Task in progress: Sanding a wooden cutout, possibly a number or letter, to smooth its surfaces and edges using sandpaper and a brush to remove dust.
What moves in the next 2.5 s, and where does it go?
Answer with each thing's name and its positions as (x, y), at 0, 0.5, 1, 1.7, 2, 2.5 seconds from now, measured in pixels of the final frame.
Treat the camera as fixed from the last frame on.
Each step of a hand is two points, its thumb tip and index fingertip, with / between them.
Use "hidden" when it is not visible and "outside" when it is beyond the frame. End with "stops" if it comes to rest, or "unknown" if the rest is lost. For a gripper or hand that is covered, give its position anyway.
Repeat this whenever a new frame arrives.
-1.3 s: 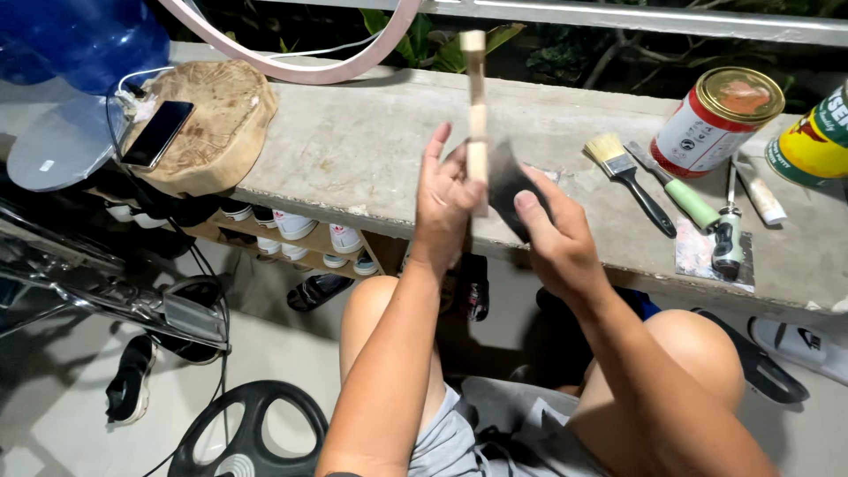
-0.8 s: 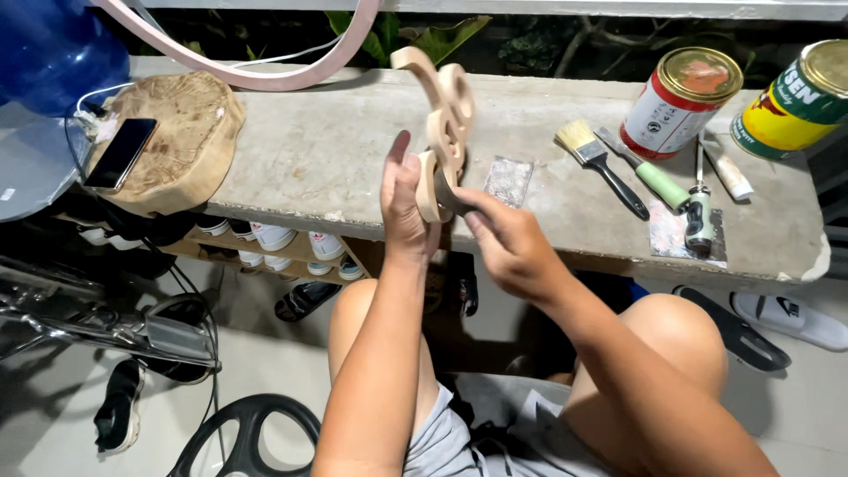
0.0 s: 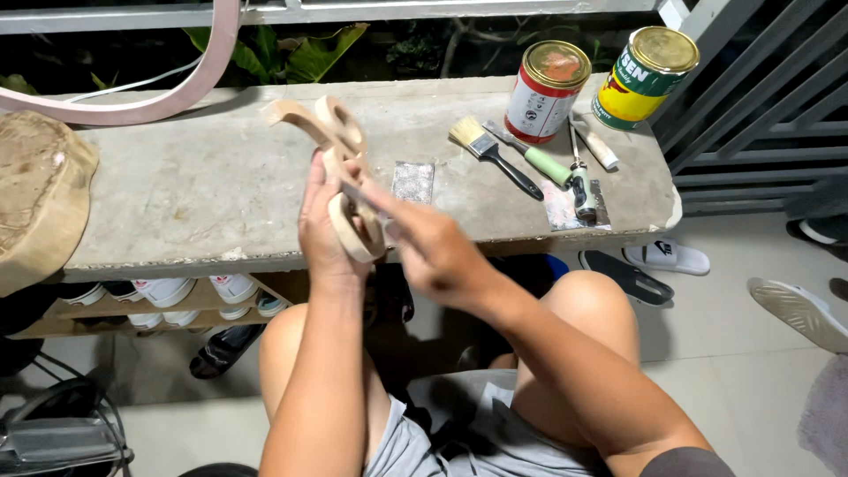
curvy wooden cutout: (339, 166) (286, 172) (300, 166) (297, 168) (295, 172) (297, 181)
dark folded sandpaper: (364, 201) (360, 242) (395, 202) (439, 129) (423, 141) (348, 169)
left hand: (333, 184)/(319, 155) (274, 176)/(261, 155) (281, 178)/(276, 147) (249, 194)/(282, 180) (287, 217)/(285, 181) (285, 210)/(281, 179)
right hand: (392, 225)/(361, 192) (391, 251)/(346, 229) (421, 218)/(378, 190) (457, 154)/(431, 110) (440, 165)/(417, 120) (394, 209)/(345, 174)

